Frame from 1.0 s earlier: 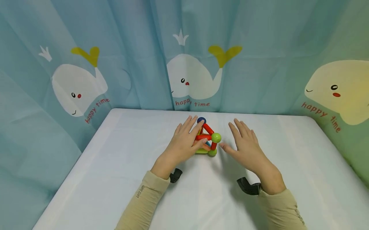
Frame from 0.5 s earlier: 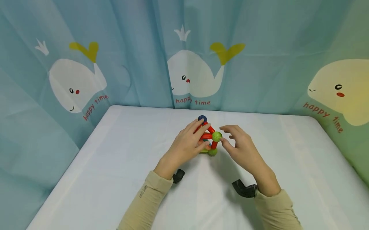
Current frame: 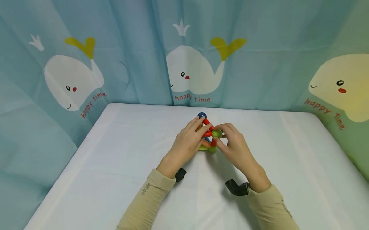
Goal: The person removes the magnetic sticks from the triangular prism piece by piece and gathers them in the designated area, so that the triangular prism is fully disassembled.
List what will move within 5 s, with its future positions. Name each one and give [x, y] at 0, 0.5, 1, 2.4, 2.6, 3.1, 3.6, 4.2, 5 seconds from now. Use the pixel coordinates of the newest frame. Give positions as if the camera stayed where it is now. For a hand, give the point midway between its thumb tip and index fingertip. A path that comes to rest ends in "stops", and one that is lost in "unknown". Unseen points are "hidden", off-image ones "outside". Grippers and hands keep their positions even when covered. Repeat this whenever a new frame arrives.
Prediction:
green magnetic ball: [217, 134] [217, 134] [217, 134] [220, 132] [221, 131] [229, 129] [239, 130] [240, 133] [239, 135]
right hand: [221, 135] [220, 135] [221, 135] [224, 130] [227, 129] [234, 127] [243, 128] [244, 132] [243, 134]

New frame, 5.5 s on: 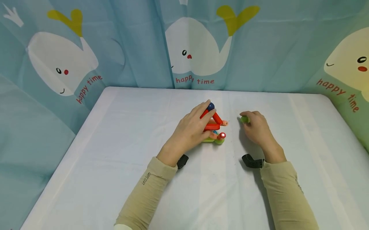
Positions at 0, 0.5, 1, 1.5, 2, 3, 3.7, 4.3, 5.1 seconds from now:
green magnetic ball: [245, 119] [242, 118] [241, 111] stops
short red magnetic stick: [217, 119] [217, 119] [217, 119] [217, 119] [217, 119] [213, 116] [220, 110] [227, 110] [235, 112]
right hand: [251, 118] [249, 117] [247, 111] [250, 109] [248, 106] [223, 115] [222, 110] [229, 110] [238, 110]

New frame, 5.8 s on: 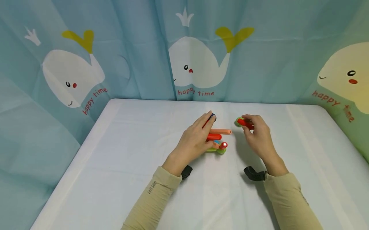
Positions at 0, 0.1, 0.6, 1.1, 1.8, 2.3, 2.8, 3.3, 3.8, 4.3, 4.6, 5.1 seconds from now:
short red magnetic stick: [245, 123] [245, 124] [244, 132] [242, 133] [241, 130] stops
short red magnetic stick: [214, 137] [214, 137] [214, 137] [214, 137] [214, 137] [214, 137] [214, 137] [214, 137] [212, 137] [213, 137] [225, 130] [233, 128]
right hand: [250, 122] [251, 123] [250, 132] [252, 134] [254, 131] [254, 127] [246, 124] [224, 134] [214, 140] [217, 138] [228, 132] [236, 129]

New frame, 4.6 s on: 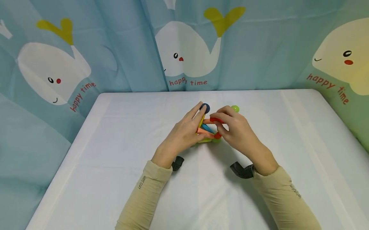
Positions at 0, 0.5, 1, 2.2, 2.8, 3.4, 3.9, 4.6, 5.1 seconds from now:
short red magnetic stick: [218, 119] [226, 117] [237, 116] [234, 125] [236, 122] stops
right hand: [221, 121] [229, 118] [240, 117] [241, 123] [248, 121] [245, 119] [241, 115] [222, 128] [221, 140]

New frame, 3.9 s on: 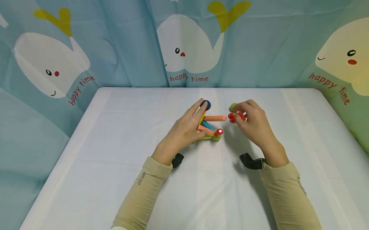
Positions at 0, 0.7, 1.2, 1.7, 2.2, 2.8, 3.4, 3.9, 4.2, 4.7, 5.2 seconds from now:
short red magnetic stick: [219, 132] [219, 132] [217, 132] hidden hidden [221, 140] [232, 138] [240, 132] [241, 133] [241, 125] [240, 123]
right hand: [242, 113] [223, 126] [222, 137] [222, 137] [224, 136] [225, 139] [238, 145] [245, 135] [247, 134] [246, 127] [248, 124]

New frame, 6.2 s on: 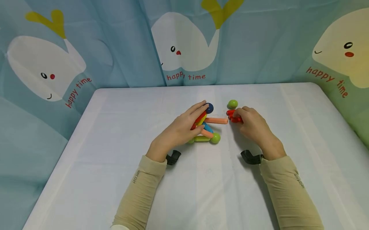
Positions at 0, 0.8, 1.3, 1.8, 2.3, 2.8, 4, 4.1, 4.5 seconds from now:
long peach magnetic stick: [217, 121] [217, 121] [216, 122] [214, 121] [215, 121] [213, 120] [223, 120] [224, 119] [232, 116]
right hand: [245, 121] [244, 119] [224, 121] [222, 123] [221, 124] [216, 123] [230, 120] [232, 120] [236, 117]

